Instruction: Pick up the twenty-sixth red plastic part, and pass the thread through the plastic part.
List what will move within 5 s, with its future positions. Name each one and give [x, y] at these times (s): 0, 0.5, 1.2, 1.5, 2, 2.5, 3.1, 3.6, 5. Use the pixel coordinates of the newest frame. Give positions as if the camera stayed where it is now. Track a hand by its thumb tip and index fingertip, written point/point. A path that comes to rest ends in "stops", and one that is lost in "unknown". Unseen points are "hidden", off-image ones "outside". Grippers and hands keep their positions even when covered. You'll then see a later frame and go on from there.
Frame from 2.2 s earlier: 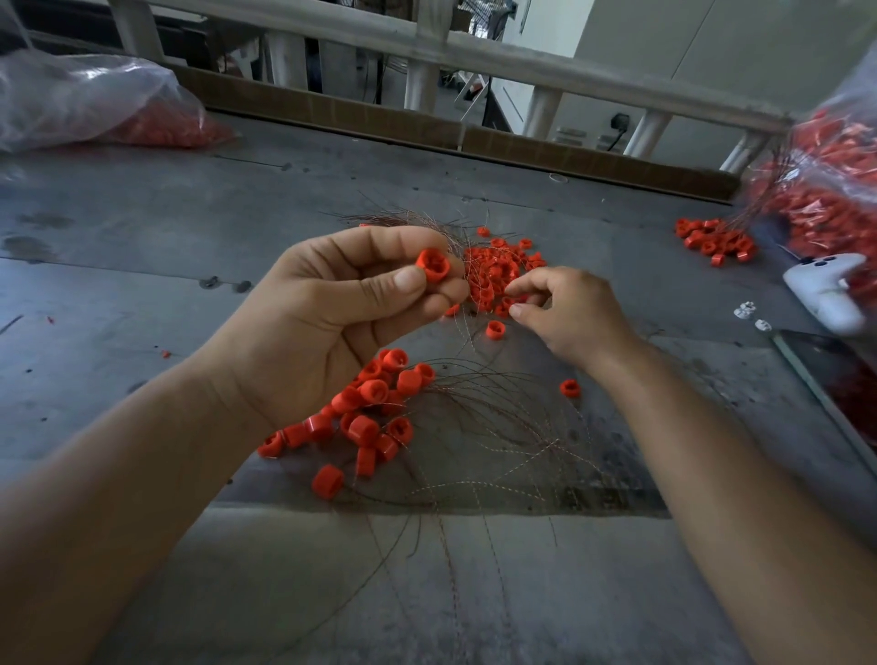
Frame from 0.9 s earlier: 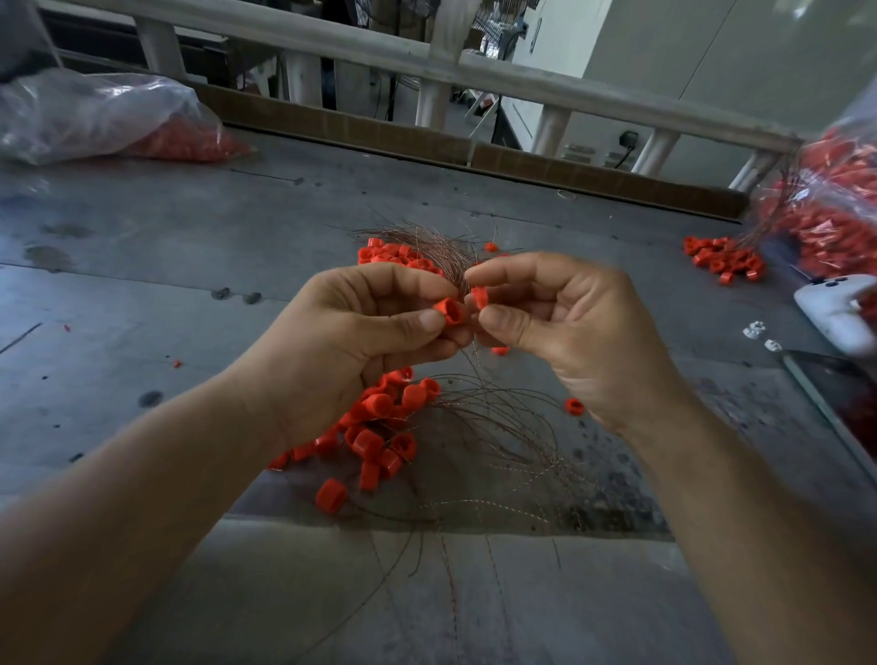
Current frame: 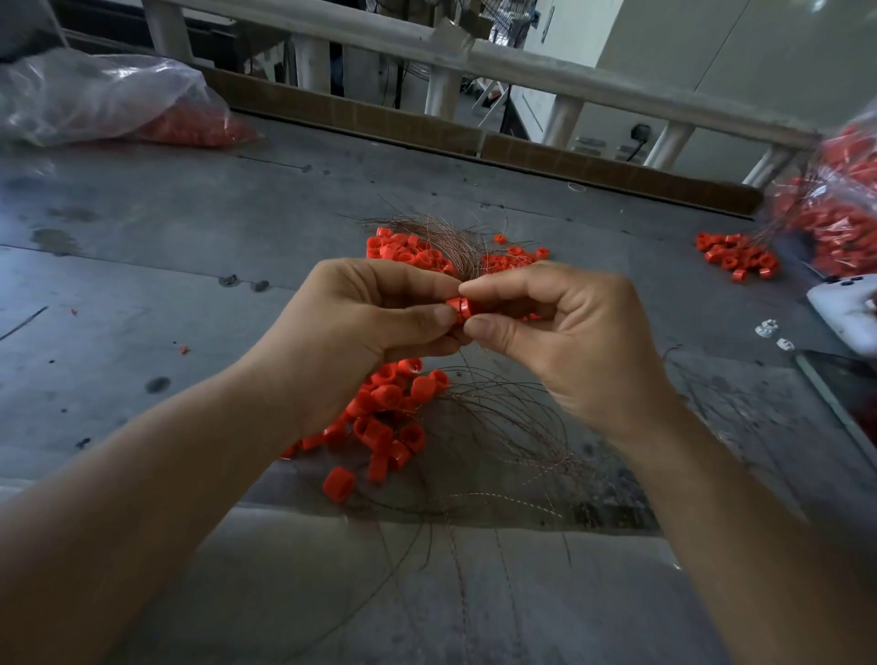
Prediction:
red plastic cap with thread: [456, 310] [461, 320] [464, 319] [467, 318] [475, 329] [471, 338] [473, 316] [451, 263] hidden
left hand: [452, 330]/[482, 309] [455, 339]/[481, 325] [458, 336]/[494, 318] [458, 338]/[491, 314] [506, 377]/[495, 263] [500, 369]/[515, 246] [460, 329]/[489, 252] [432, 282]/[480, 248] [423, 367]/[428, 365]
right hand: [455, 327]/[454, 274] [455, 333]/[455, 282] [453, 327]/[461, 274] [453, 333]/[458, 286] [446, 340]/[455, 332] [449, 347]/[452, 344] [447, 336]/[447, 287] [479, 310]/[437, 291] [521, 378]/[528, 383]

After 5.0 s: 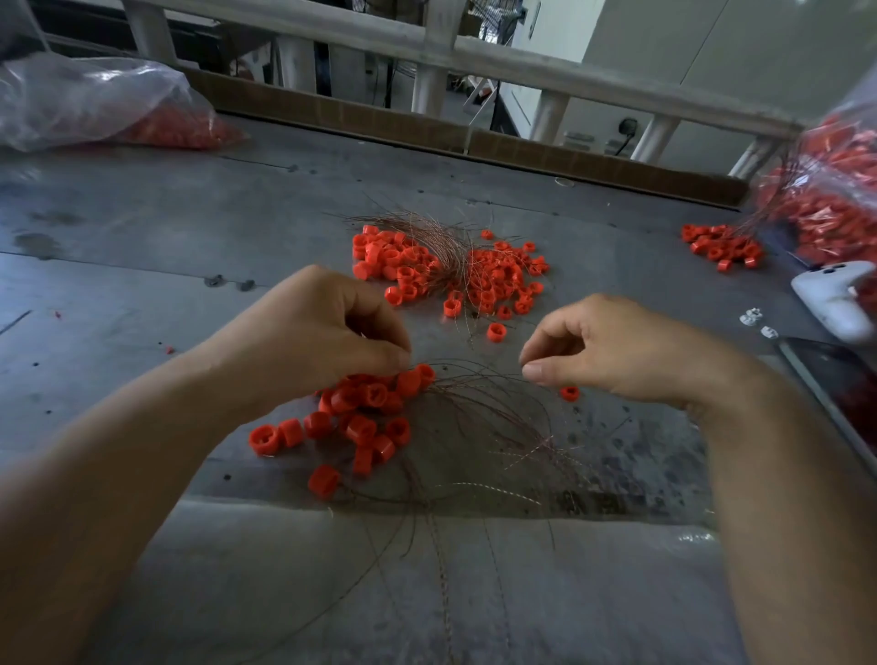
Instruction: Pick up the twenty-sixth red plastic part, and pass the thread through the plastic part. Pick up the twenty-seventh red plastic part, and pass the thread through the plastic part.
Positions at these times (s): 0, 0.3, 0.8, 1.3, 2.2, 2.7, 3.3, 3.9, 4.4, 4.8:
red plastic cap with thread: hidden hidden hidden [380, 295] [439, 353] [441, 365] [432, 315] [437, 335] [431, 291] [437, 298]
left hand: [410, 362]/[414, 360] [409, 354]/[417, 357] [398, 298]/[416, 280] [383, 298]/[394, 294] [448, 362]/[466, 348] [448, 372]/[462, 361] [461, 329]/[464, 313] [444, 345]/[452, 325] [430, 318]/[458, 274] [451, 330]/[466, 278]
right hand: [508, 371]/[516, 376] [501, 344]/[509, 349] [514, 304]/[519, 315] [498, 299]/[489, 297] [481, 310]/[465, 303] [539, 260]/[531, 242] [542, 265]/[533, 244] [473, 311]/[461, 284] [499, 265]/[501, 273] [468, 291]/[468, 292]

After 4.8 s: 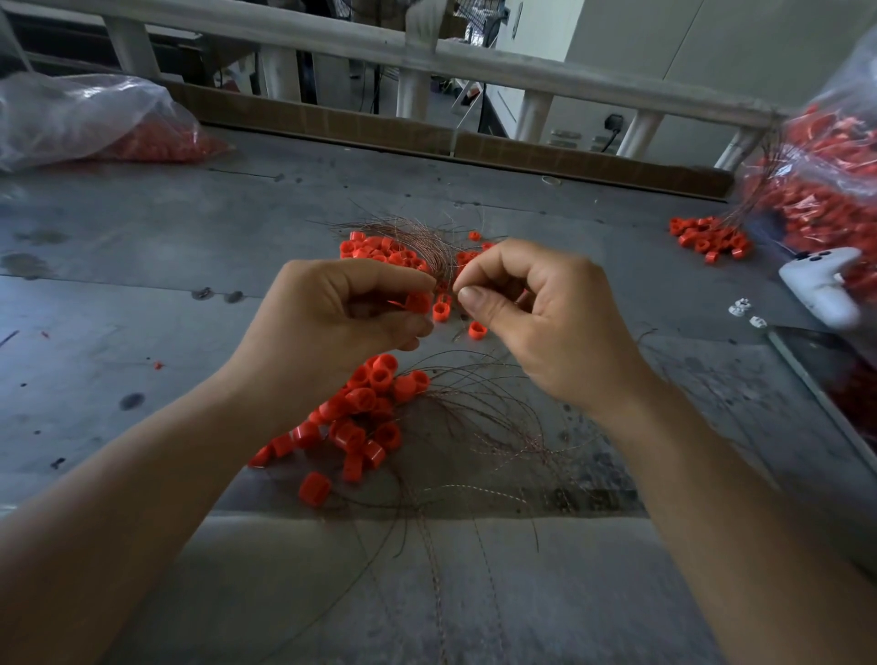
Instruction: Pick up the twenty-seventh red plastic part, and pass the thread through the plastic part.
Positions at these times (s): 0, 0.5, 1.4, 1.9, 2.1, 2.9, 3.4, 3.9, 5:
left hand: [433, 332]/[446, 281] [434, 328]/[445, 276] [414, 315]/[437, 275] [396, 295]/[421, 273] [407, 309]/[429, 277] [403, 316]/[447, 273] [404, 320]/[444, 275] [406, 318]/[449, 284] [418, 326]/[456, 301]
right hand: [451, 293]/[449, 294] [437, 303]/[432, 305] [422, 298]/[417, 297] [440, 291]/[440, 293] [449, 286]/[449, 293] [442, 293]/[445, 303] [439, 299]/[443, 308] [444, 313]/[462, 283] [487, 297]/[488, 294]

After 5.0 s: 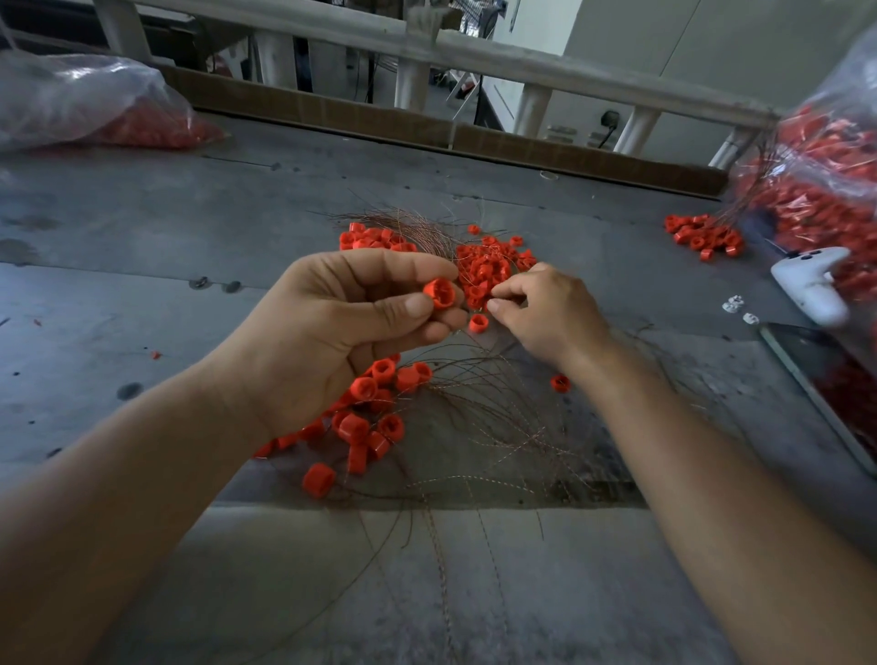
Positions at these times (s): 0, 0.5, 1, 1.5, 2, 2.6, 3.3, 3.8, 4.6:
red plastic cap with thread: [440, 293] [439, 299] [432, 297] [420, 296] [425, 303] [431, 318] [434, 312] [442, 319] hidden
small red plastic insert: hidden [522, 271] [467, 270] [434, 293] [433, 302] [437, 318] [440, 312] hidden hidden
left hand: [425, 317]/[465, 292] [426, 324]/[467, 298] [422, 318]/[446, 294] [417, 316]/[433, 287] [426, 321]/[444, 300] [427, 337]/[448, 315] [425, 335]/[450, 317] [461, 331]/[453, 272] [446, 335]/[449, 261]
right hand: [488, 291]/[488, 288] [494, 288]/[522, 268] [456, 272]/[459, 256] [421, 310]/[421, 274] [422, 313]/[419, 283] [425, 328]/[427, 306] [424, 323]/[427, 283] [415, 328]/[409, 323] [400, 351]/[403, 309]

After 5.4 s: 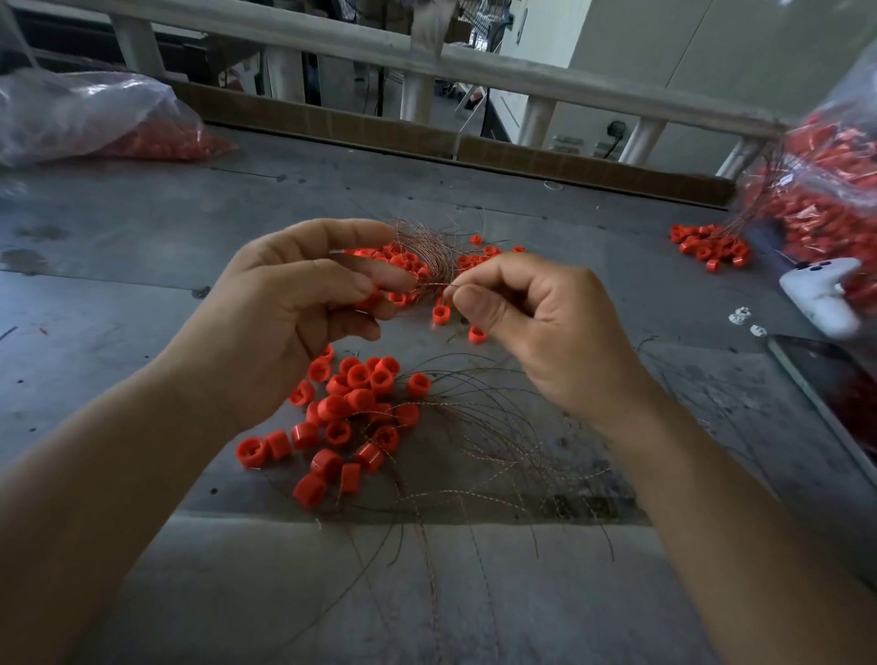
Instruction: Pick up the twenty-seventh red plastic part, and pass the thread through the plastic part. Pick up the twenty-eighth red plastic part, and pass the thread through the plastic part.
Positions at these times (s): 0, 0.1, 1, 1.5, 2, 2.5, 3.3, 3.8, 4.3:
left hand: [380, 306]/[402, 245] [370, 305]/[398, 272] [330, 301]/[361, 263] [333, 277]/[355, 269] [373, 301]/[383, 294] [405, 321]/[412, 303] [413, 330]/[421, 313] [416, 330]/[424, 312] [417, 333]/[430, 316]
right hand: [444, 289]/[438, 294] [446, 291]/[441, 301] [459, 308]/[462, 320] [497, 275]/[498, 291] [534, 271]/[535, 293] [533, 301]/[502, 291] [529, 306]/[518, 300] [543, 294]/[527, 253] [533, 268]/[538, 245]

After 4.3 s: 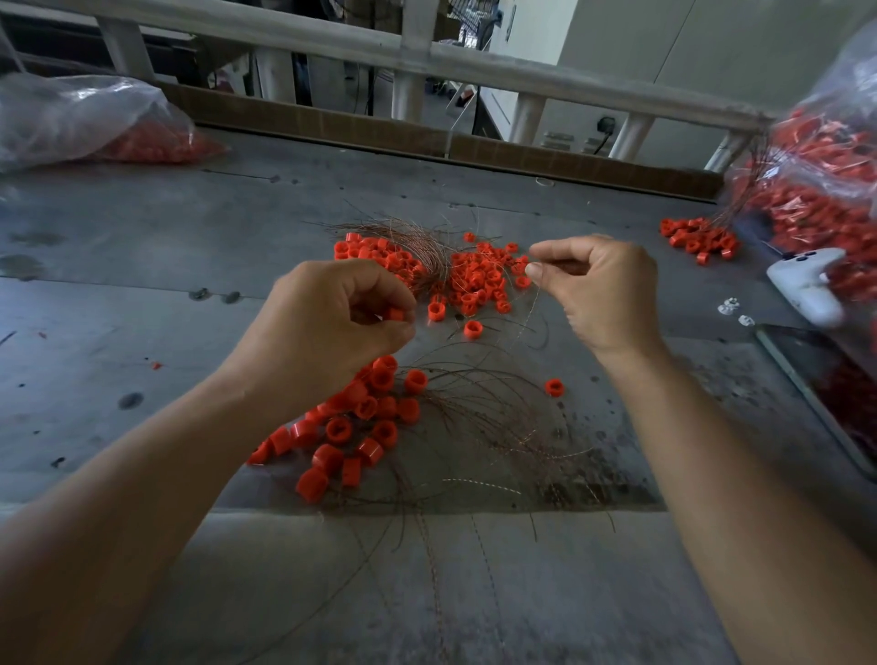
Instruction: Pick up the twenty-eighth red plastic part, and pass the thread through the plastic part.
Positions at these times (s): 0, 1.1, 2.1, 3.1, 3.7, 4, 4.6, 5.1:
red plastic cap with thread: [397, 314] [388, 294] [406, 338] [411, 294] [427, 293] [432, 294] [424, 284] [427, 293]
left hand: [411, 329]/[424, 312] [388, 301]/[398, 270] [417, 362]/[430, 335] [418, 331]/[430, 290] [432, 324]/[461, 280] [424, 318]/[459, 262] [421, 310]/[444, 274] [415, 316]/[444, 288]
right hand: [524, 264]/[528, 241] [488, 284]/[485, 259] [430, 312]/[420, 294] [446, 282]/[455, 287] [440, 294]/[450, 302] [442, 299]/[449, 303] [449, 295]/[461, 270] [457, 291]/[474, 282]

